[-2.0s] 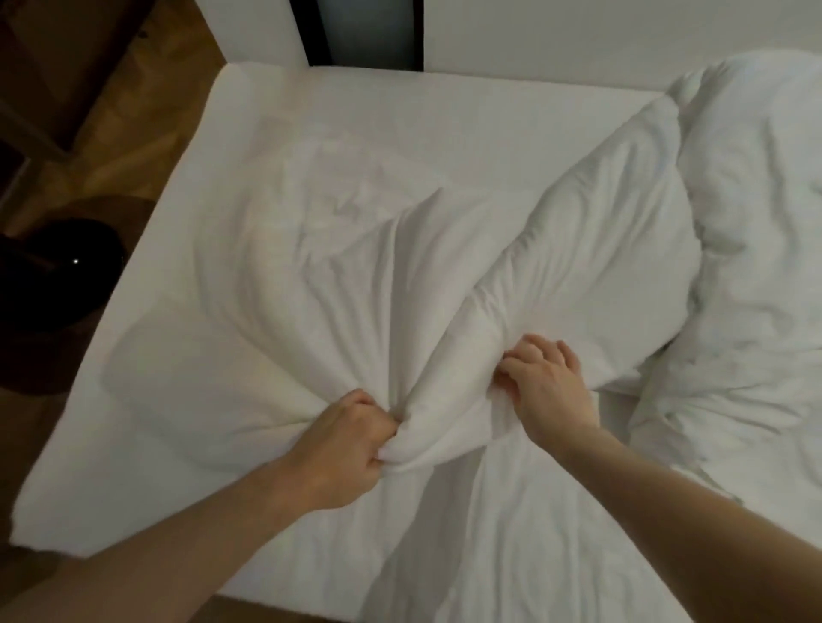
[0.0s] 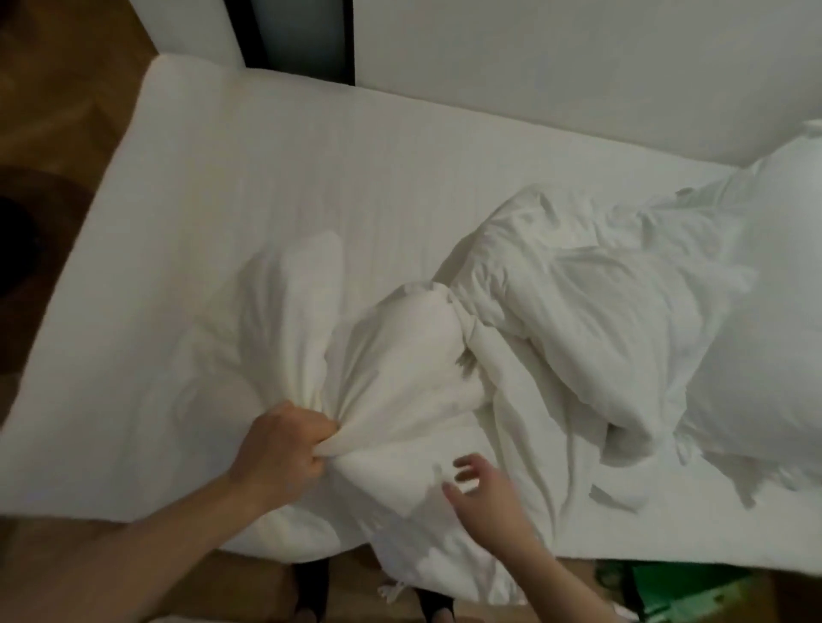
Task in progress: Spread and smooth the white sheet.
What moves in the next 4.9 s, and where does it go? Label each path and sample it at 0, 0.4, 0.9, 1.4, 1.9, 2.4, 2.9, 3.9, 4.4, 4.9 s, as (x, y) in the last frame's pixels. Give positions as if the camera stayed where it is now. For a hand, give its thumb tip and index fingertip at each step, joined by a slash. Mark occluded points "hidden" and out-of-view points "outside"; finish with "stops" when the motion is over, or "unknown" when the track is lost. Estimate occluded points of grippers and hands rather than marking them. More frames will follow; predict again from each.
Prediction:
white quilt: (462, 360) (439, 361) (449, 348) (367, 276) (360, 290) (357, 295) (392, 304) (429, 316) (477, 317) (561, 336)
left hand: (312, 465)/(318, 455) (360, 482)/(324, 469) (232, 340)/(222, 347) (148, 104)/(98, 81) (181, 444)/(130, 460) (211, 405)/(199, 393) (91, 264)/(38, 219) (469, 461)/(459, 410) (482, 392)/(488, 396) (390, 382)/(396, 395)
right hand: (439, 494)/(452, 475) (397, 393)/(406, 396) (434, 374)/(434, 363) (315, 52)/outside (342, 428)/(372, 398) (360, 381)/(371, 379) (274, 368)/(304, 330) (549, 453)/(605, 446) (588, 386)/(583, 385) outside

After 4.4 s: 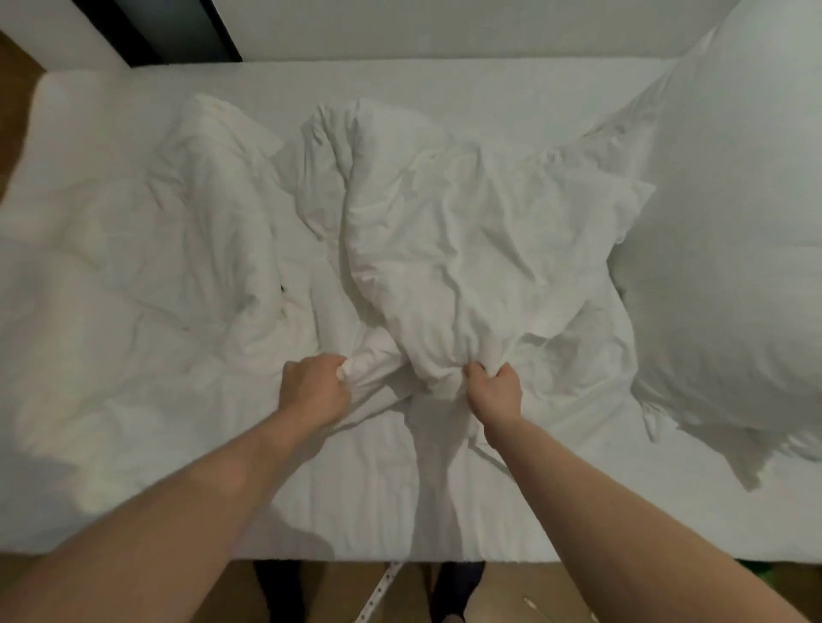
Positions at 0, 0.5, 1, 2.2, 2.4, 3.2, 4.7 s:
white quilt: (334, 295) (302, 309) (275, 353) (351, 342) (357, 344) (434, 284) (386, 326)
left hand: (331, 385)/(340, 389) outside (296, 365)/(309, 363) (407, 334)/(371, 345) (401, 335)/(380, 347) (560, 233)/(529, 218) (729, 529)/(727, 495)
right hand: (470, 362)/(476, 361) (729, 121)/(744, 83) (477, 543)/(507, 528) (519, 378)/(531, 372) (538, 339)/(542, 342) (710, 211)/(762, 159) outside

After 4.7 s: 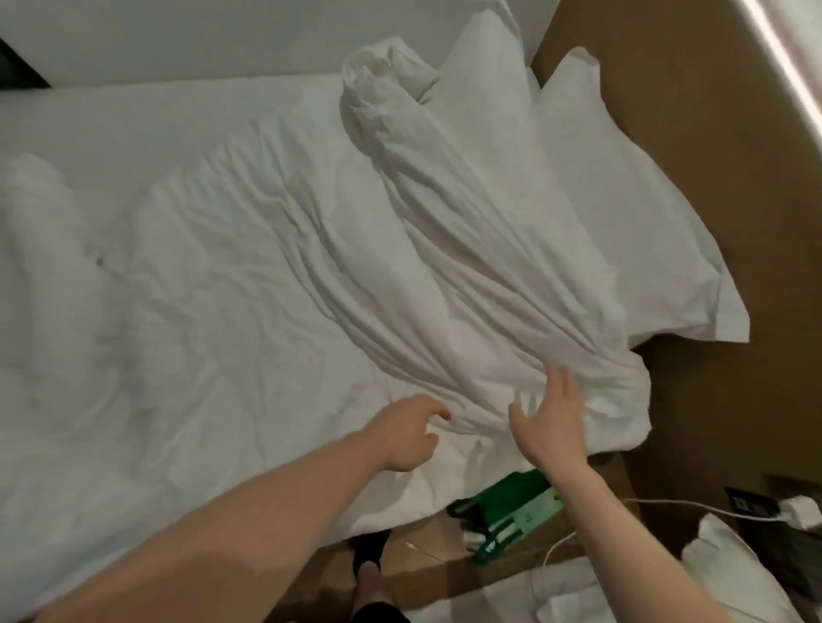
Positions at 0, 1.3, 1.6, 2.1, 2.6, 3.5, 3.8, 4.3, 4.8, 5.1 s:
white quilt: (257, 334) (257, 334) (257, 334) outside outside outside (41, 371) outside (36, 397) (46, 384)
left hand: (437, 432)/(447, 410) outside outside outside outside outside outside outside outside outside
right hand: (515, 400)/(551, 363) outside outside outside outside outside (42, 347)/(51, 303) outside/(10, 463) (19, 370)/(41, 326) (48, 373)/(70, 363)

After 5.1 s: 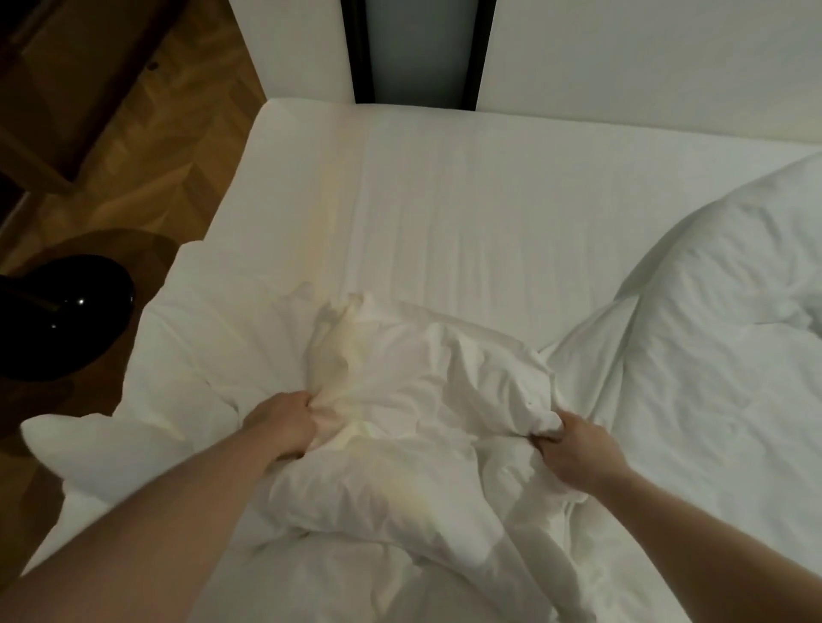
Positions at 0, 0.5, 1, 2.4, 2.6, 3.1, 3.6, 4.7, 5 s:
white quilt: (514, 443) (550, 238) (519, 367) (519, 367) (519, 367) (519, 367) outside outside outside
left hand: (315, 413)/(309, 409) outside (286, 312)/(279, 274) (772, 579)/(717, 488) outside outside outside outside unknown
right hand: (537, 433)/(541, 422) outside (507, 288)/(531, 219) outside outside outside outside unknown

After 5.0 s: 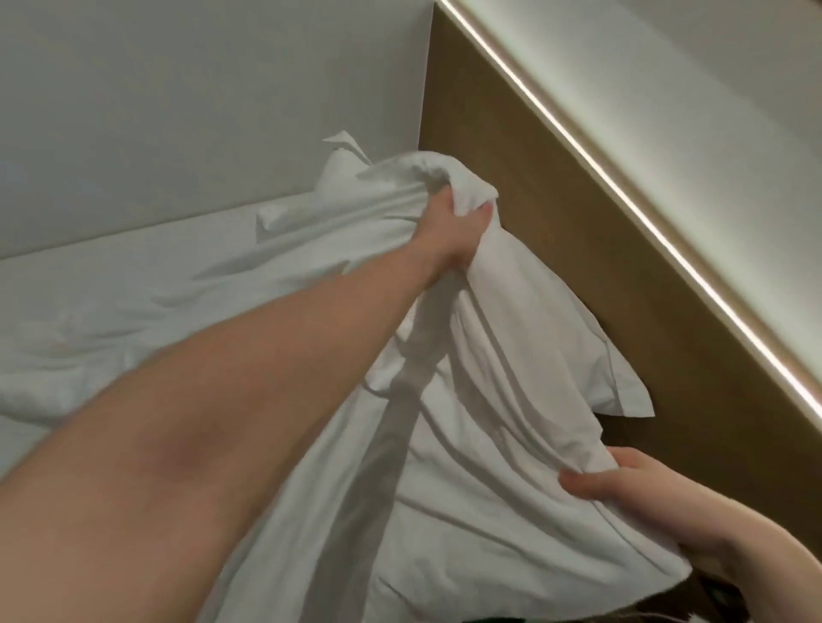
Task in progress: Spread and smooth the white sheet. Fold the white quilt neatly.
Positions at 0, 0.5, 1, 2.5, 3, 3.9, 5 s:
white quilt: (360, 411) (321, 406) (284, 395) (265, 408) (265, 408) (265, 408) outside
left hand: (496, 202)/(471, 192) (377, 347)/(377, 327) (314, 349)/(283, 308) (257, 412)/(257, 389) outside outside outside
right hand: (559, 483)/(544, 473) (480, 345)/(516, 306) (348, 297)/(357, 262) (384, 405)/(401, 359) (184, 601)/(221, 526) outside outside

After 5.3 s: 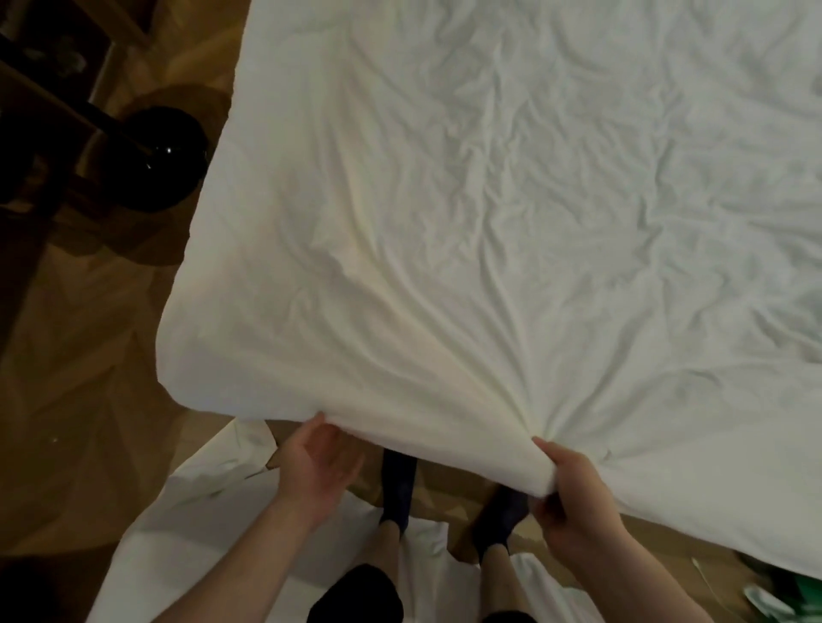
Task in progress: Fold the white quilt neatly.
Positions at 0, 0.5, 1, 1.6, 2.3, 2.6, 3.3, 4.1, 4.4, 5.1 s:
white quilt: (514, 244) (542, 244) (547, 260) (635, 240) (620, 215) (630, 205) (533, 211) (549, 183) (552, 164) (476, 194)
left hand: (331, 409)/(347, 405) (356, 376)/(372, 371) (357, 411)/(372, 409) (400, 449)/(364, 460) (440, 384)/(449, 380) (421, 469)/(394, 465) (332, 384)/(342, 389) (298, 270)/(308, 261) (331, 153)/(343, 135) (305, 308)/(296, 306)
right hand: (526, 447)/(519, 450) (575, 428)/(554, 440) (541, 444)/(506, 444) (655, 509)/(638, 535) (666, 403)/(635, 427) (445, 520)/(450, 434) (544, 433)/(551, 426) (547, 299)/(552, 322) (586, 173)/(588, 161) (463, 328)/(496, 317)

